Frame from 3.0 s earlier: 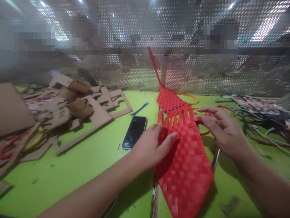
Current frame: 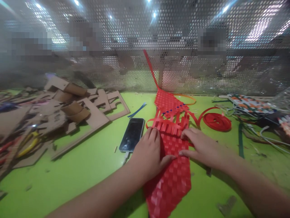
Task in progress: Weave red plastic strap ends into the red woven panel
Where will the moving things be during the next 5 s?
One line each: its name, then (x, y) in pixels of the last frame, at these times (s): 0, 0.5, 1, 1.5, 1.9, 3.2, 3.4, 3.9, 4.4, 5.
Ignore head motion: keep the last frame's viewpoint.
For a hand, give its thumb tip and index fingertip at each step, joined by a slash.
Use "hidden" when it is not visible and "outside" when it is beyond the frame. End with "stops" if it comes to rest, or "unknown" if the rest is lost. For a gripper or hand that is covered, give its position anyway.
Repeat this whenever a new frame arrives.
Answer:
left hand: (176, 157)/(159, 132) (168, 152)/(159, 130) (164, 145)/(155, 132) (166, 146)/(156, 134) (167, 146)/(166, 138) (181, 163)/(173, 136) (181, 163)/(173, 136) (181, 164)/(173, 136) (182, 164)/(173, 136) (173, 148)/(172, 138)
right hand: (180, 151)/(181, 141) (181, 148)/(178, 138) (177, 154)/(177, 137) (180, 151)/(179, 135) (183, 142)/(184, 131) (199, 138)/(203, 141) (194, 140)/(193, 135) (191, 137)/(187, 135) (196, 139)/(196, 142) (186, 141)/(181, 139)

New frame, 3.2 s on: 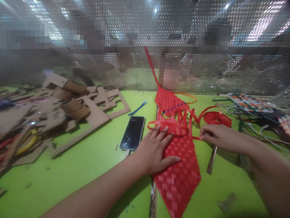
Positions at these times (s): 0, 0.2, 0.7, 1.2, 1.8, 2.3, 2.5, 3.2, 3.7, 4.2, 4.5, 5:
left hand: (182, 161)/(174, 134) (182, 161)/(174, 135) (182, 162)/(174, 135) (182, 162)/(173, 134) (174, 146)/(172, 136) (167, 142)/(157, 129) (166, 143)/(159, 131) (165, 142)/(164, 129) stops
right hand: (200, 136)/(203, 139) (195, 139)/(193, 133) (192, 135)/(187, 133) (197, 138)/(196, 140) (187, 139)/(181, 137) (186, 142)/(182, 136) (186, 142)/(182, 137) (191, 139)/(186, 136) (189, 134)/(189, 132) (189, 136)/(190, 137) stops

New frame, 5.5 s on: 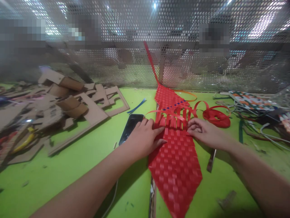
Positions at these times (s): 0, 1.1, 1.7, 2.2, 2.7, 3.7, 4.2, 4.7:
right hand: (187, 132)/(187, 130) (186, 133)/(189, 129) (188, 134)/(187, 135) (186, 135)/(191, 134) (188, 135)/(191, 133) (189, 136)/(191, 136) (190, 142)/(191, 138) (190, 148)/(193, 140)

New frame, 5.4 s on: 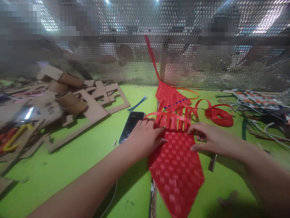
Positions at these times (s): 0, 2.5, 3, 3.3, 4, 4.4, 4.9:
thin metal weaving tool: (213, 162) (213, 162) (213, 162) (213, 162) (213, 162) (213, 162) (209, 134)
left hand: (165, 139)/(163, 128) (169, 176)/(175, 184) (199, 162)/(187, 135) stops
right hand: (190, 147)/(190, 137) (190, 147)/(189, 135) (191, 148)/(191, 138) (192, 137)/(191, 135) (191, 137)/(193, 137) (200, 146)/(209, 145) (203, 142)/(207, 141)

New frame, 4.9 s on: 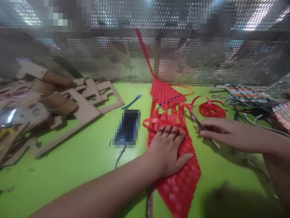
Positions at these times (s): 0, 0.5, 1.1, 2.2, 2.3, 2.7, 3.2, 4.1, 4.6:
thin metal weaving tool: (203, 128) (207, 115) (204, 119) (204, 119) (204, 119) (202, 118) (203, 119) (203, 121) (203, 117)
right hand: (198, 136)/(202, 136) (195, 108)/(199, 126) (192, 115)/(192, 126) (193, 114)/(193, 127) (192, 114)/(192, 128) (188, 115)/(191, 129) (190, 115)/(191, 129) (191, 131)/(189, 132) (189, 129)/(189, 130)

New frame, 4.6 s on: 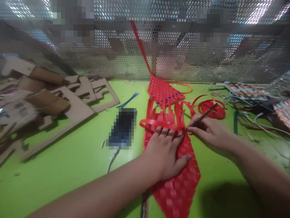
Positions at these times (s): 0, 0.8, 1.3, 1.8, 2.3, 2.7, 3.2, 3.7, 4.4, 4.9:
thin metal weaving tool: (202, 116) (202, 116) (202, 116) (202, 117) (200, 116) (201, 117) (210, 117) (202, 137) (213, 135) (213, 135)
left hand: (193, 157)/(183, 132) (193, 157)/(183, 132) (193, 157)/(183, 132) (193, 157)/(183, 132) (193, 157)/(183, 132) (193, 157)/(183, 132) (194, 156)/(184, 132) (151, 132)/(136, 145) (145, 128)/(143, 134) (144, 129)/(143, 136)
right hand: (188, 128)/(188, 129) (188, 130)/(189, 130) (188, 128)/(188, 129) (188, 129)/(189, 131) (188, 128)/(189, 130) (188, 130)/(189, 132) (202, 132)/(201, 129) (211, 134)/(204, 135) (168, 146)/(170, 131) (168, 145)/(170, 129)

